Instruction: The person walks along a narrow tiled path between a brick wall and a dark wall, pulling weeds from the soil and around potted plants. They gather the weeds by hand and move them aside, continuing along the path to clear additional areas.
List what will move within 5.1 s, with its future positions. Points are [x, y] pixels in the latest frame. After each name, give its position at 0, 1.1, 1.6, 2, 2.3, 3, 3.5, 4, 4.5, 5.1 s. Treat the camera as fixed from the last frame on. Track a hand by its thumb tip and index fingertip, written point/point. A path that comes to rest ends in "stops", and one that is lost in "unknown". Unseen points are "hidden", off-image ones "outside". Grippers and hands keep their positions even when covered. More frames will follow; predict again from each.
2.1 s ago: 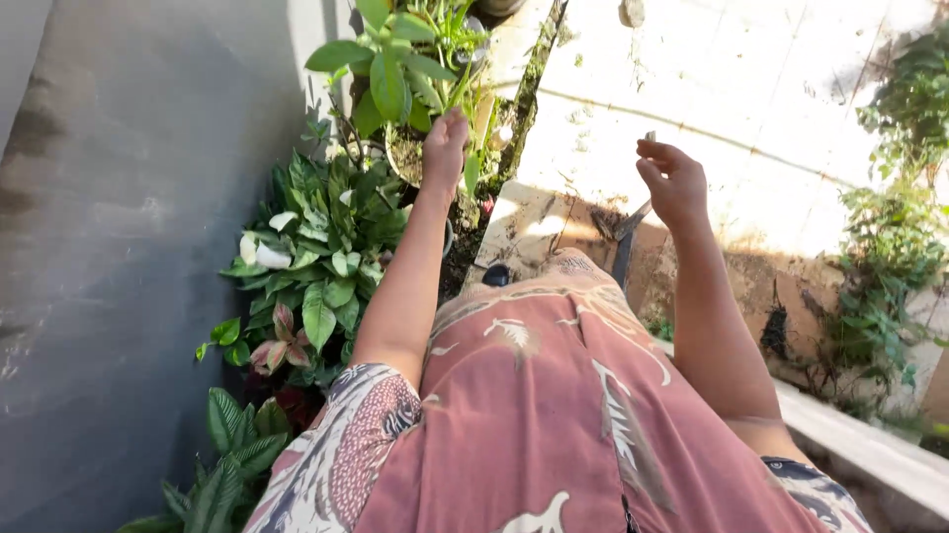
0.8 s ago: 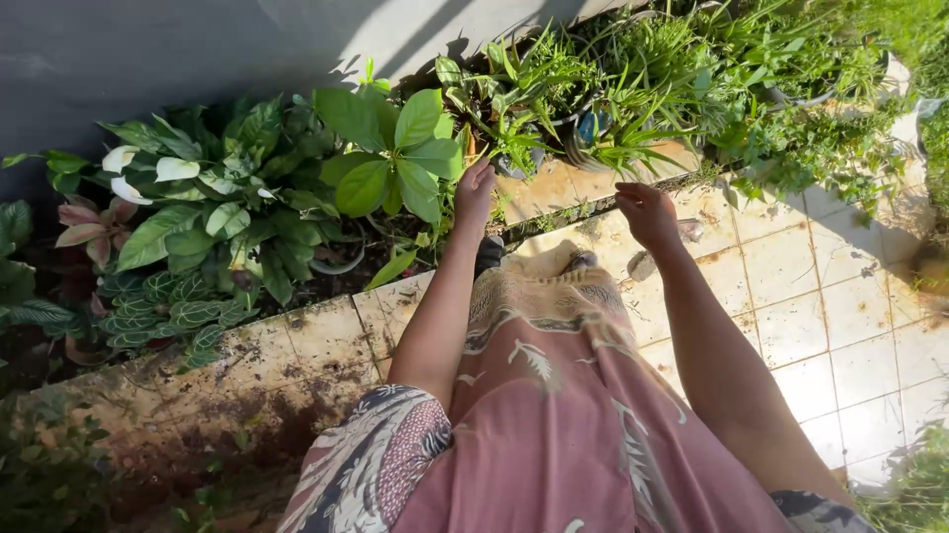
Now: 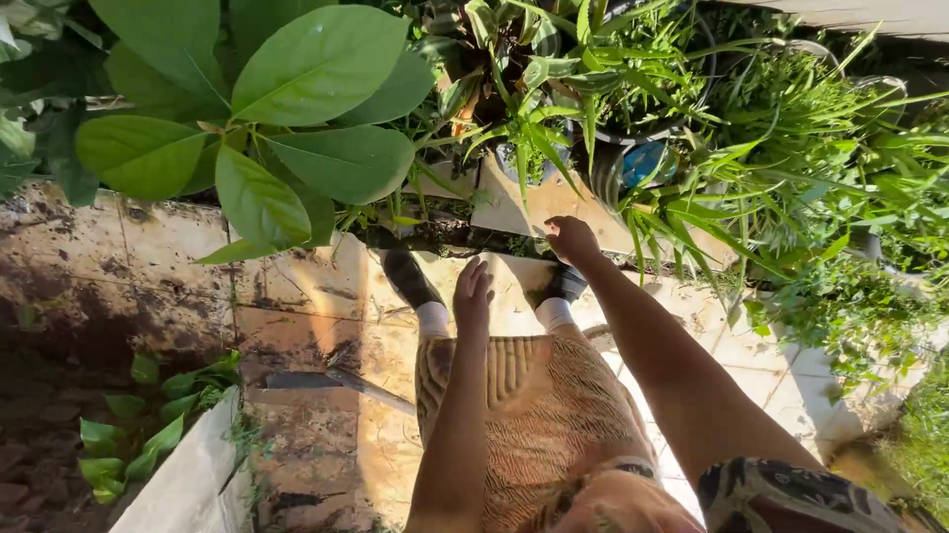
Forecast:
small clump of green weeds: hidden hidden hidden [522, 139] [527, 129] [503, 179] [520, 157] [501, 167] [502, 181] [500, 193]
large bunch of leafy weeds: hidden hidden hidden hidden hidden hidden [583, 137] [550, 172] [551, 201] [548, 203]
left hand: [484, 274]/[475, 258] [502, 192]/[496, 178] [521, 164]/[522, 147] [520, 147]/[510, 137] [536, 136]/[525, 120] [503, 188]/[503, 182] [523, 169]/[518, 166] [511, 176]/[504, 175] [514, 186]/[509, 185] [515, 196]/[509, 201]
right hand: [549, 236]/[546, 223] [573, 181]/[573, 176] [545, 178]/[541, 168] [542, 152]/[559, 166] [547, 149]/[563, 150] [533, 145]/[544, 153] [566, 147]/[578, 128] [540, 162]/[545, 169] [543, 209]/[551, 202] [552, 208]/[551, 203]

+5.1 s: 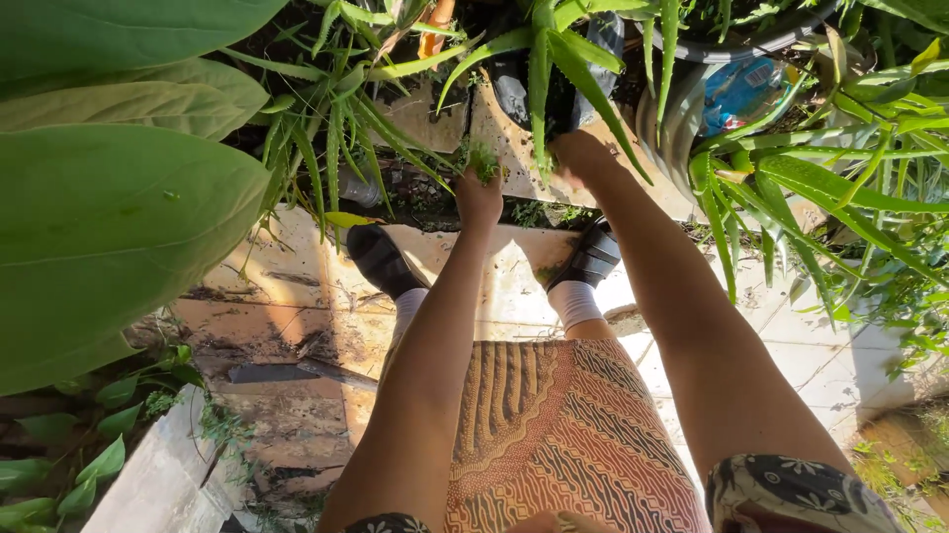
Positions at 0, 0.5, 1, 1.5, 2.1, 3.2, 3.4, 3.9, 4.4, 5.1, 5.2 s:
small clump of green weeds: [479, 158] [517, 243] [666, 164] [670, 125] [674, 82] [647, 83] [642, 93] [635, 100] [644, 88] [671, 67] [669, 68]
large bunch of leafy weeds: [552, 163] [699, 165] outside outside outside [692, 21] [699, 15] [622, 14] [676, 32] outside outside
left hand: [502, 164]/[494, 169] [548, 228]/[538, 226] [707, 134]/[701, 135] [695, 117]/[700, 114] [692, 76]/[678, 55] [652, 85]/[651, 68] [649, 92]/[646, 71] [640, 99]/[643, 80] [651, 92]/[640, 74] [688, 63]/[676, 50] [682, 63]/[679, 48]
right hand: [557, 171]/[555, 163] [667, 208]/[683, 195] [839, 11]/outside outside outside [688, 51]/[681, 22] [716, 34]/outside [621, 58]/[627, 13] [667, 10]/[653, 32] outside outside

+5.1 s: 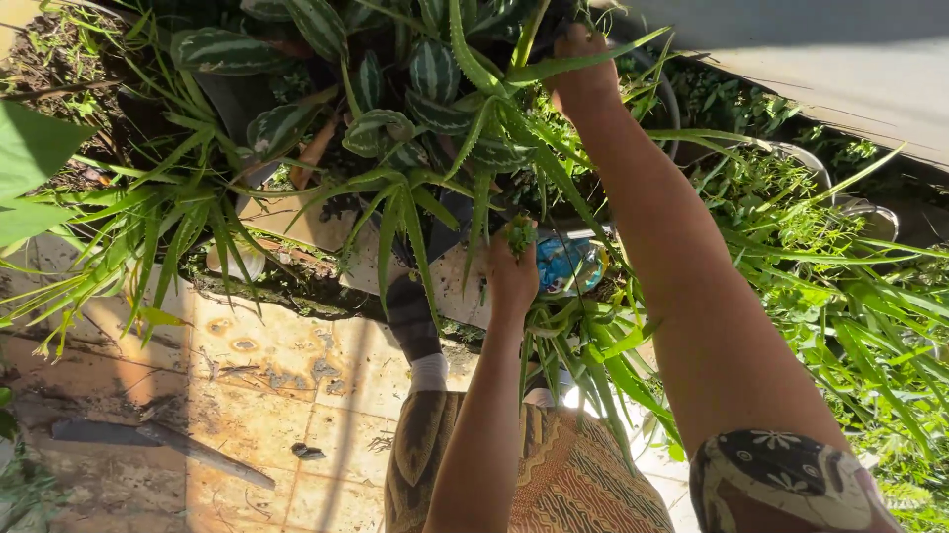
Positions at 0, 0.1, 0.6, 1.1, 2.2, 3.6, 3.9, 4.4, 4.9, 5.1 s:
small clump of green weeds: [519, 234] [517, 234] [531, 218] [529, 217] [529, 240] [526, 252] [526, 272] [473, 524] outside outside
large bunch of leafy weeds: [584, 30] [583, 47] [582, 76] [592, 41] [616, 143] [608, 187] [612, 181] outside hidden hidden
left hand: [529, 235]/[527, 221] [526, 234]/[528, 220] [539, 225]/[537, 210] [539, 224]/[535, 205] [539, 240]/[538, 229] [528, 257]/[525, 242] [530, 275]/[529, 258] outside/[482, 517] outside outside
right hand: [558, 88]/[549, 71] [565, 103]/[549, 67] [571, 132]/[553, 103] [595, 98]/[577, 71] [630, 155]/[609, 121] [625, 197]/[627, 193] [605, 194]/[612, 198] outside/[791, 503] unknown

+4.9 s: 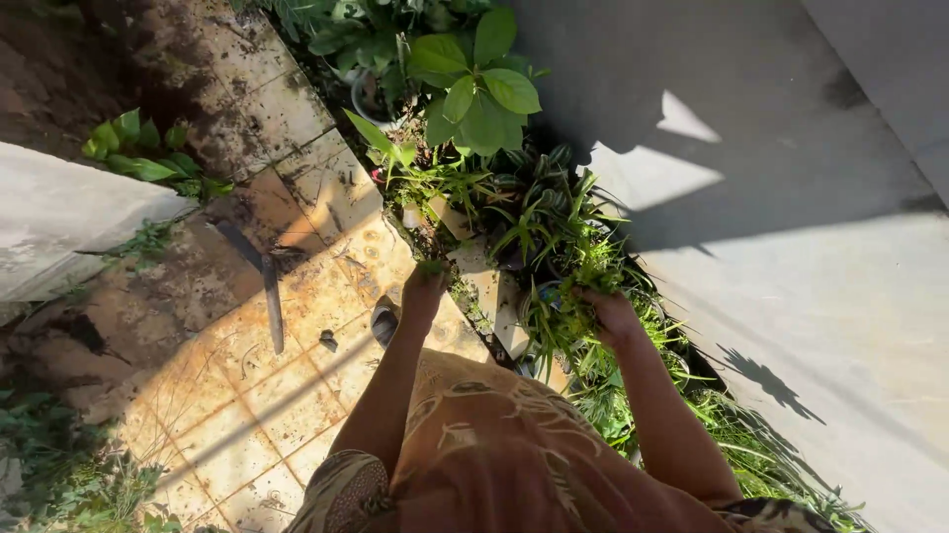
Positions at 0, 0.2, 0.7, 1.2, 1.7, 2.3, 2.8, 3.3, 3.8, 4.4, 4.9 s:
small clump of green weeds: [433, 269] [371, 254] [187, 196] [96, 115] outside outside outside outside outside outside outside
large bunch of leafy weeds: [587, 281] [546, 267] [408, 193] [323, 61] outside outside outside outside outside outside outside
left hand: [440, 273]/[439, 265] [382, 257]/[383, 247] [206, 197]/[213, 184] [106, 116]/[108, 104] outside outside outside outside outside outside outside
right hand: [571, 285]/[574, 277] [530, 259]/[534, 251] [391, 187]/[397, 186] [302, 63]/[311, 67] outside outside outside outside outside outside outside

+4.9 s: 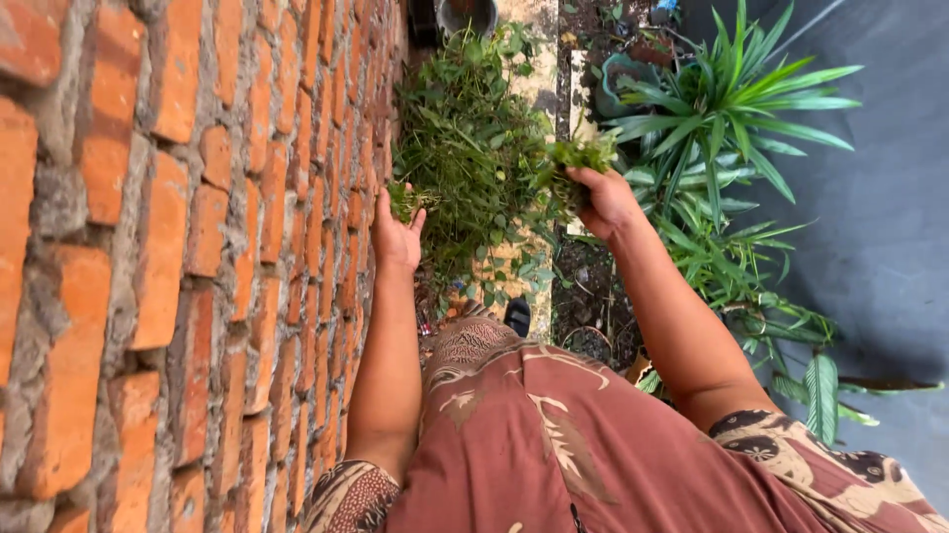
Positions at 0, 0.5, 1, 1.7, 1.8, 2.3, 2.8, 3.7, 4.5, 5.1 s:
small clump of green weeds: [402, 200] [388, 80] hidden hidden hidden hidden hidden hidden hidden hidden
large bunch of leafy weeds: [575, 163] [501, 38] hidden hidden hidden hidden hidden hidden hidden hidden
left hand: [381, 190]/[393, 188] [396, 69]/[386, 62] [396, 40]/[382, 33] [540, 117]/[546, 106] [556, 129]/[562, 121] [641, 242]/[645, 240] [702, 411]/[711, 411] outside outside outside
right hand: [565, 170]/[567, 160] [485, 51]/[501, 31] [496, 35]/[496, 29] [612, 254]/[620, 246] [615, 282]/[623, 275] [618, 386]/[628, 380] outside outside outside outside

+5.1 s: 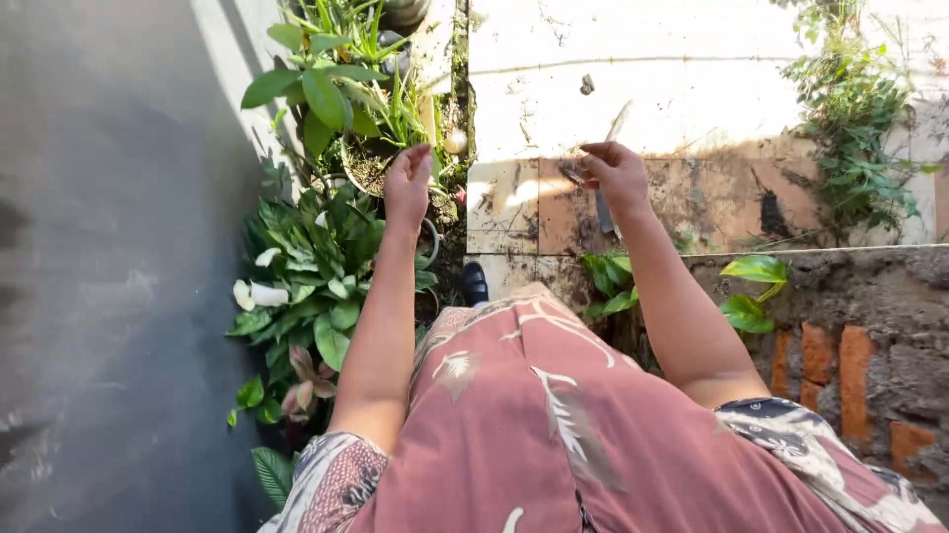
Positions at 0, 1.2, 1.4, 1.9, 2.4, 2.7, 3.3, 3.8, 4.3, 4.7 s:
left hand: [429, 160]/[429, 148] outside outside outside outside outside outside outside outside outside
right hand: [588, 160]/[585, 149] outside outside outside outside outside outside outside outside outside

